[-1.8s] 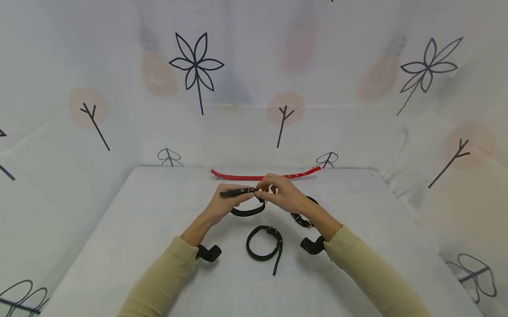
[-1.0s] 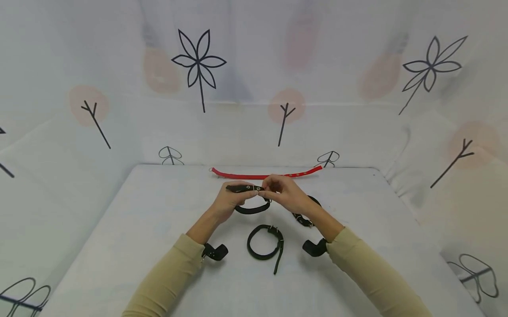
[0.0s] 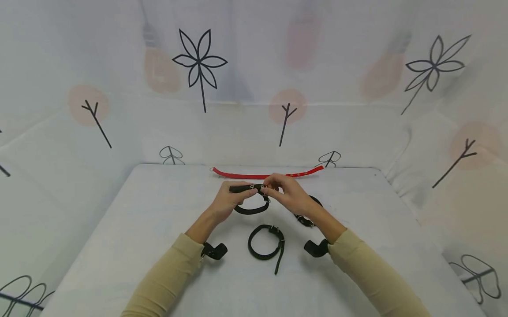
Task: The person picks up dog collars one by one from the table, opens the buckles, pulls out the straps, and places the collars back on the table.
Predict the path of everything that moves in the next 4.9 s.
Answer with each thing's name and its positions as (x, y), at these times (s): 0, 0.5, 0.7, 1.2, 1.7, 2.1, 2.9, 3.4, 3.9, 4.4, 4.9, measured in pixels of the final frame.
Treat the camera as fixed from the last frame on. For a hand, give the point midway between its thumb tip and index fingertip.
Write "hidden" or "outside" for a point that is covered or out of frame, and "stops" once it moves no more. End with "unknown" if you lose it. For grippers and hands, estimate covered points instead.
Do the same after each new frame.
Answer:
right hand: (270, 191) (271, 191) (269, 192) (273, 187) (273, 186) (270, 189) (273, 187) (281, 177) (282, 175) (280, 177) (271, 187)

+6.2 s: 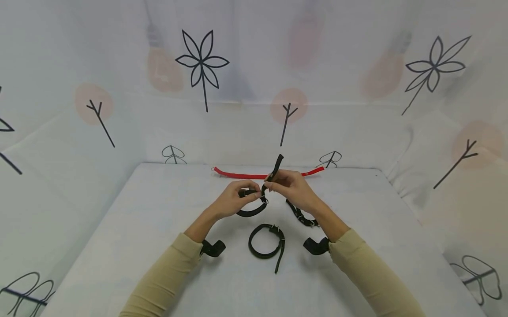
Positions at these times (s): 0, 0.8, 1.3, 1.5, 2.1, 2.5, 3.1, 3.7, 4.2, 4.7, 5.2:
left hand: (268, 195) (266, 192) (273, 196) (271, 194) (259, 181) (259, 181) (262, 187) (259, 181) (259, 180) (259, 182) (263, 184)
right hand: (274, 185) (273, 185) (269, 185) (266, 183) (267, 195) (270, 191) (269, 191) (269, 188) (274, 189) (273, 188) (270, 189)

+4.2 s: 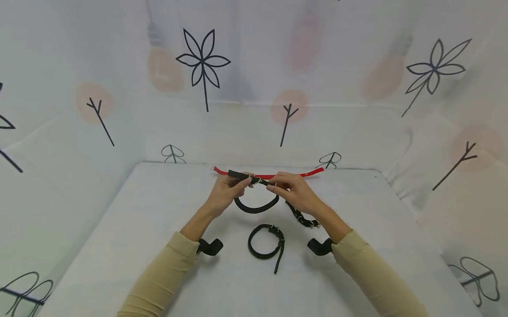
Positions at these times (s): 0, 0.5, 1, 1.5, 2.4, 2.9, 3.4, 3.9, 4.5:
black dog collar: (256, 210) (256, 212) (260, 216) (261, 218) (259, 217) (258, 207) (259, 201) (264, 192) (266, 182)
left hand: (259, 180) (259, 182) (263, 184) (264, 184) (260, 183) (247, 180) (230, 172) (224, 175) (219, 180)
right hand: (274, 189) (273, 189) (270, 190) (270, 190) (275, 192) (292, 183) (308, 179) (326, 176) (333, 175)

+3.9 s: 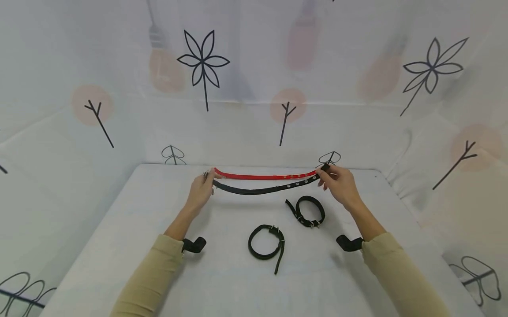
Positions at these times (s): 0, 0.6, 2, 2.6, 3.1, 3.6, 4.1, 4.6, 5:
black dog collar: (264, 191) (261, 166) (266, 175) stops
black dog collar: (308, 211) (308, 211) (308, 211) (308, 211) (308, 211) (308, 211) (306, 206) (304, 199) (307, 183)
left hand: (224, 174) (219, 180) (222, 177) (217, 180) (243, 185) (285, 202) (305, 211) (307, 207) (309, 187)
right hand: (326, 175) (333, 174) (326, 179) (333, 183) (333, 190) (327, 207) (313, 224) (313, 213) (319, 192)

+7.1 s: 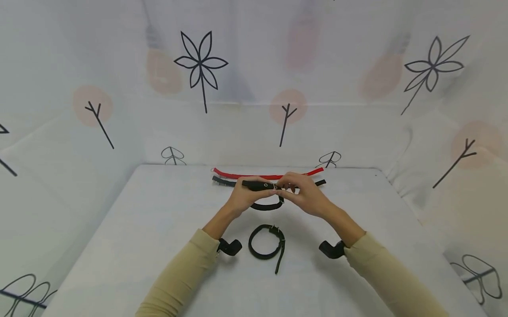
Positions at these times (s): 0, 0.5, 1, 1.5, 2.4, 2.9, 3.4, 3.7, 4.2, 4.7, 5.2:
black dog collar: (267, 196) (261, 199) (258, 197) (258, 199) (256, 197) (257, 196) (260, 190) (259, 195) stops
left hand: (281, 189) (276, 193) (270, 187) (270, 191) (267, 190) (266, 189) (262, 184) (266, 181) (273, 191) (270, 187) (272, 191)
right hand: (283, 193) (277, 196) (281, 190) (275, 192) (279, 188) (279, 184) (292, 168) (288, 169) (280, 176) (276, 180) (275, 181)

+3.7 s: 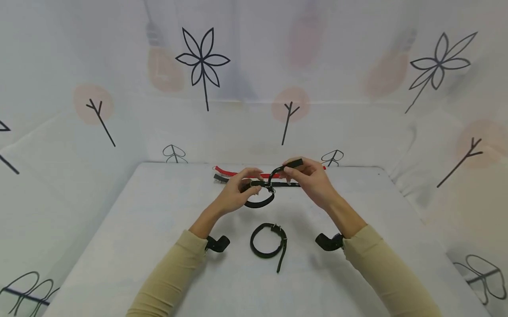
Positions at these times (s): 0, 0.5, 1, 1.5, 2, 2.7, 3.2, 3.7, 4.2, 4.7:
left hand: (269, 181) (276, 190) (272, 186) (275, 190) (272, 187) (273, 185) (270, 186) (265, 177) stops
right hand: (291, 169) (283, 176) (279, 180) (278, 180) (283, 175) (277, 178) (273, 173) (272, 186) stops

